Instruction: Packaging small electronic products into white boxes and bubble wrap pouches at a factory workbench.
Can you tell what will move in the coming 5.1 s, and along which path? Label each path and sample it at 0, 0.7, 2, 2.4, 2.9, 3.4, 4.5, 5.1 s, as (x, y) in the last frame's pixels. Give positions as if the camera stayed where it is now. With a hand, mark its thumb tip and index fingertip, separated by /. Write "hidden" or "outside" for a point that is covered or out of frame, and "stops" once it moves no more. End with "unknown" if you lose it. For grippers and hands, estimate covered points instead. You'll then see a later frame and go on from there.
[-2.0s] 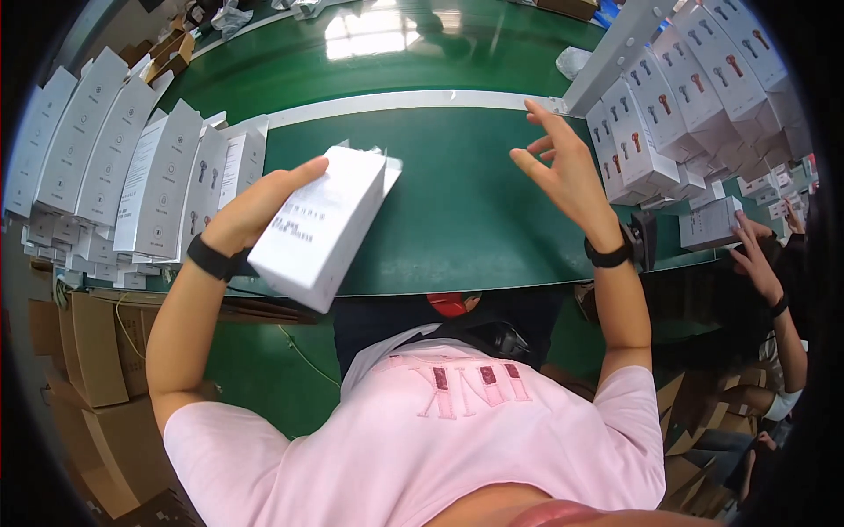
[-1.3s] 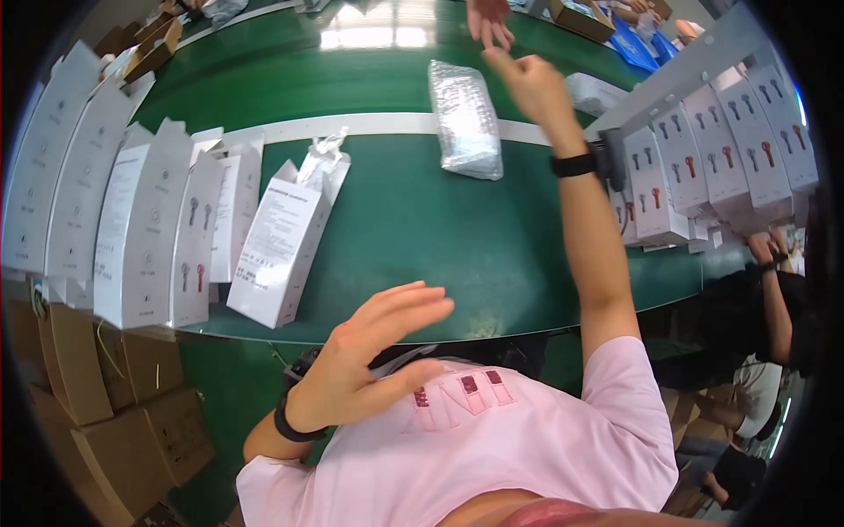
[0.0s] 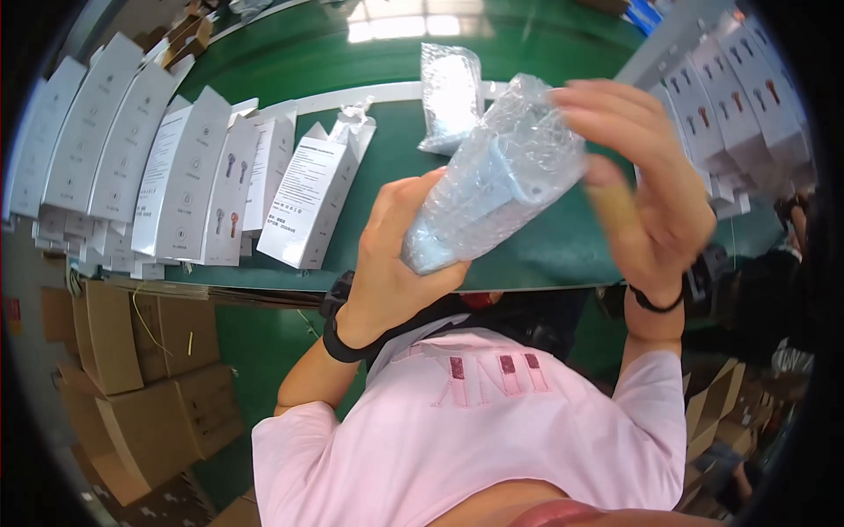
white product box: (311, 198) (311, 198) (343, 233) (383, 279) (385, 282) (395, 282) (450, 231) (431, 225)
bubble-wrapped blue handheld fan: (494, 178) (409, 189) (562, 208) (488, 150) (482, 175) (459, 200) (465, 210) (438, 182)
small clear accessory bag: (352, 119) (352, 119) (352, 119) hidden hidden hidden (559, 78) (424, 268)
left hand: (459, 262)/(446, 181) (392, 195)/(374, 180) (347, 166)/(342, 186) (414, 195)/(413, 229) (405, 215)/(411, 222) (399, 203)/(403, 212) (428, 229)/(431, 153) (415, 235)/(414, 151)
right hand: (590, 165)/(576, 115) (480, 234)/(507, 142) (619, 191)/(596, 152) (594, 98)/(574, 87) (534, 92)/(507, 114) (487, 127)/(459, 135) (578, 146)/(557, 111) (459, 255)/(439, 249)

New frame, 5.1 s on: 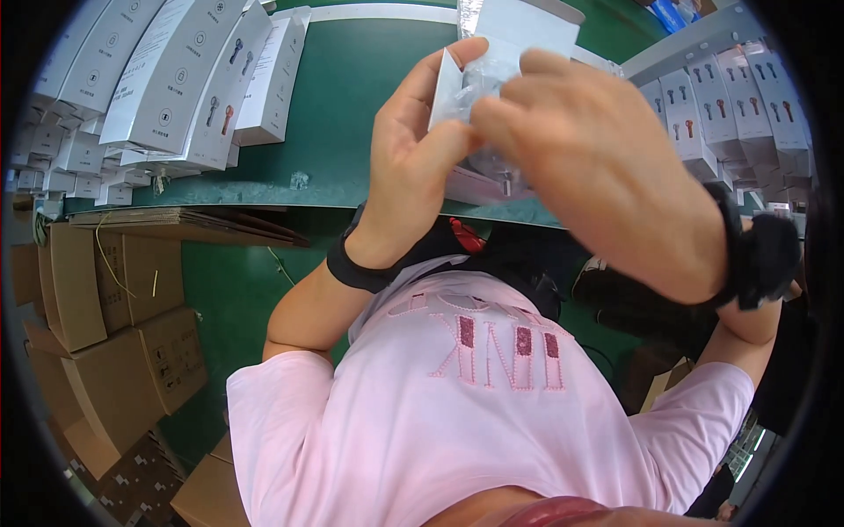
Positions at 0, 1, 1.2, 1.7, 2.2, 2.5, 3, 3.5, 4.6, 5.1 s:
white product box: (488, 125) (515, 128) (518, 132) (512, 134) (500, 130) (514, 176) (729, 225) (741, 224) stops
white product box: (169, 76) (169, 76) (169, 76) (169, 76) (169, 76) (169, 76) (169, 76) (161, 48) (361, 111) (353, 134)
bubble-wrapped blue handheld fan: (477, 95) (524, 97) (543, 104) hidden hidden hidden hidden hidden hidden hidden
bubble-wrapped blue handheld fan: (468, 18) (468, 18) (468, 18) (468, 18) (468, 18) (468, 18) (468, 18) (468, 18) (482, 43) (620, 104)
small clear accessory bag: (493, 161) (509, 154) (523, 166) hidden hidden hidden hidden hidden hidden hidden
small clear accessory bag: hidden hidden hidden hidden hidden hidden hidden hidden (423, 59) (465, 43)
left hand: (473, 130)/(477, 49) (477, 150)/(478, 66) (494, 164)/(520, 104) (496, 175)/(470, 56) (481, 172)/(483, 75) (494, 175)/(447, 35) (371, 35)/outside (171, 73)/(117, 72) (355, 175)/(301, 96) (592, 197)/(573, 121)
right hand: (525, 156)/(513, 142) (601, 163)/(594, 91) (603, 148)/(595, 105) (533, 180)/(530, 92) (520, 200)/(500, 143) (576, 224)/(620, 141) (744, 227)/(756, 239) (777, 316)/(779, 277) (469, 19)/(479, 6) (658, 56)/(697, 41)

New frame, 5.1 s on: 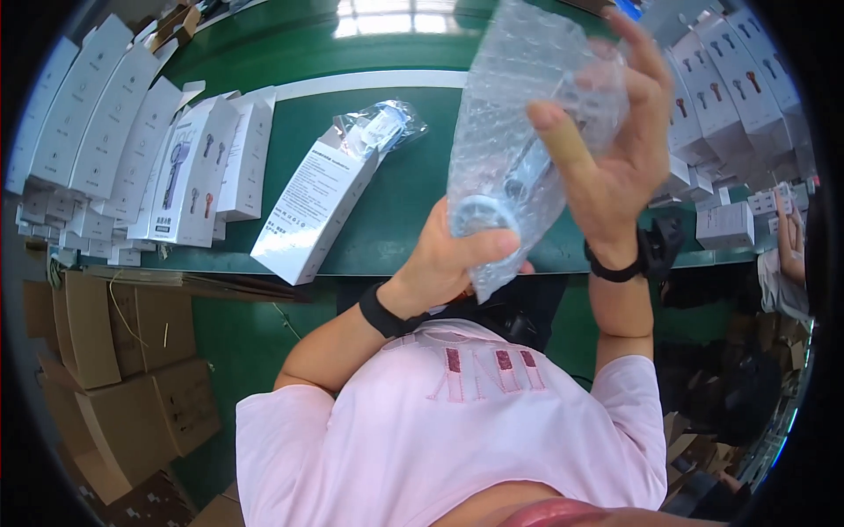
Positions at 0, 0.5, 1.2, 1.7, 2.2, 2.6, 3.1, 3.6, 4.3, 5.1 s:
white product box: (316, 208) (316, 208) (316, 208) (321, 209) (325, 212) (328, 214) (380, 131) (428, 150) (417, 145) (423, 146)
bubble-wrapped blue handheld fan: (521, 152) (455, 190) (543, 204) (379, 94) (355, 124) (356, 134) (368, 138) (388, 126) (415, 111) hidden
small clear accessory bag: (385, 126) (385, 126) (385, 126) (385, 126) (385, 126) (385, 126) outside (211, 193) (326, 158) hidden
left hand: (513, 244)/(509, 168) (389, 234)/(487, 225) (468, 267)/(484, 249) (326, 139)/(311, 160) (320, 128)/(307, 155) (307, 124)/(294, 161) (302, 121)/(334, 122) (371, 122)/(391, 88) (402, 159)/(380, 85) (416, 181)/(383, 103)
right hand: (555, 89)/(596, 54) (534, 202)/(529, 159) (570, 115)/(534, 89) (427, 32)/(411, 36) (378, 85)/(374, 95) (431, 88)/(424, 56) outside (422, 76)/(421, 66) (472, 167)/(449, 117) (453, 160)/(417, 132)

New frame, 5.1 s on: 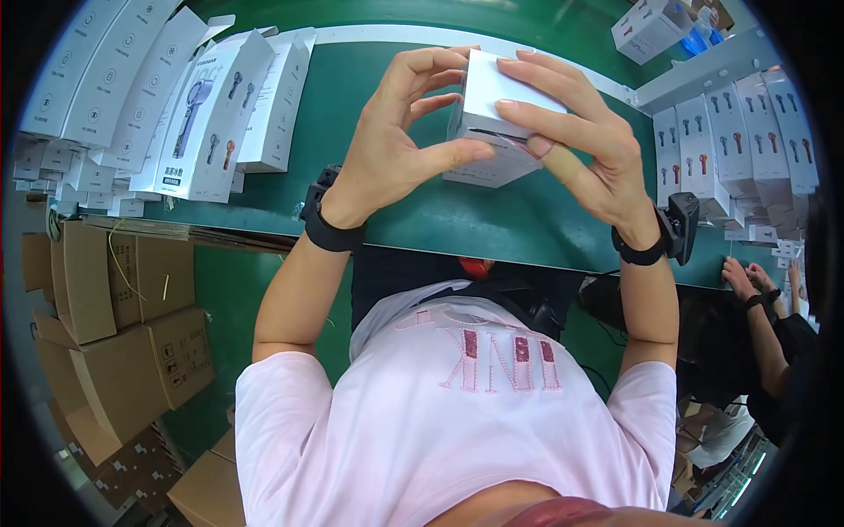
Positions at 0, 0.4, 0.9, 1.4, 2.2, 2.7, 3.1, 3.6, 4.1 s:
white product box: (501, 121) (498, 122) (511, 116) (504, 129) (501, 127) (509, 129) (508, 124) (722, 310) (734, 254)
bubble-wrapped blue handheld fan: hidden hidden hidden hidden hidden (337, 19) (337, 19) (332, 20) (472, 62)
left hand: (485, 157)/(463, 64) (488, 160)/(467, 57) (514, 123)/(486, 30) (497, 159)/(496, 49) (489, 152)/(493, 68) (468, 144)/(502, 125) (467, 153)/(503, 123) (375, 10)/outside (498, 151)/(462, 47)
right hand: (535, 145)/(507, 107) (538, 131)/(510, 97) (547, 107)/(522, 72) (529, 149)/(509, 116) (556, 144)/(528, 109) (542, 169)/(539, 133) (519, 162)/(553, 81) (747, 322)/(760, 331) (734, 255)/(752, 281)

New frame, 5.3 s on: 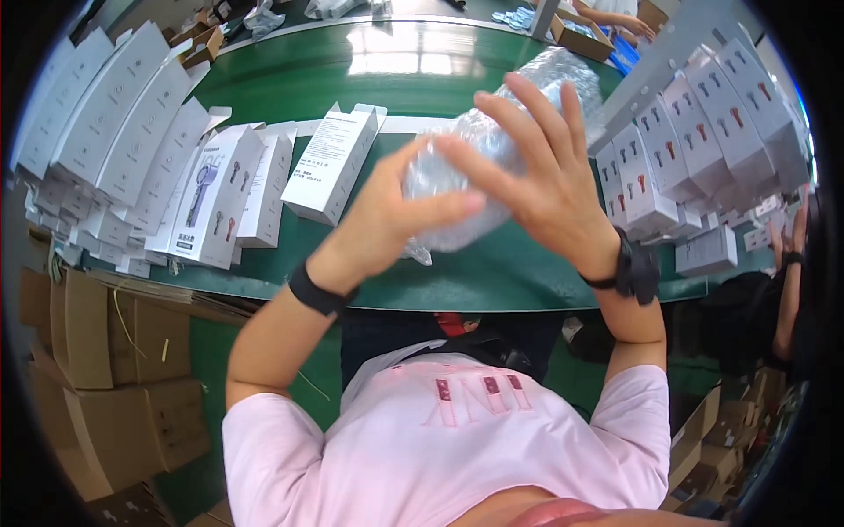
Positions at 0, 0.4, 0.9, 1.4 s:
bubble-wrapped blue handheld fan: (494, 155) (490, 239) (425, 228) (447, 180)
left hand: (465, 197)/(455, 139) (431, 296)/(424, 242) (413, 303)/(359, 232) (399, 214)/(423, 179)
right hand: (512, 161)/(470, 124) (576, 224)/(571, 184) (461, 223)/(500, 157) (499, 144)/(476, 133)

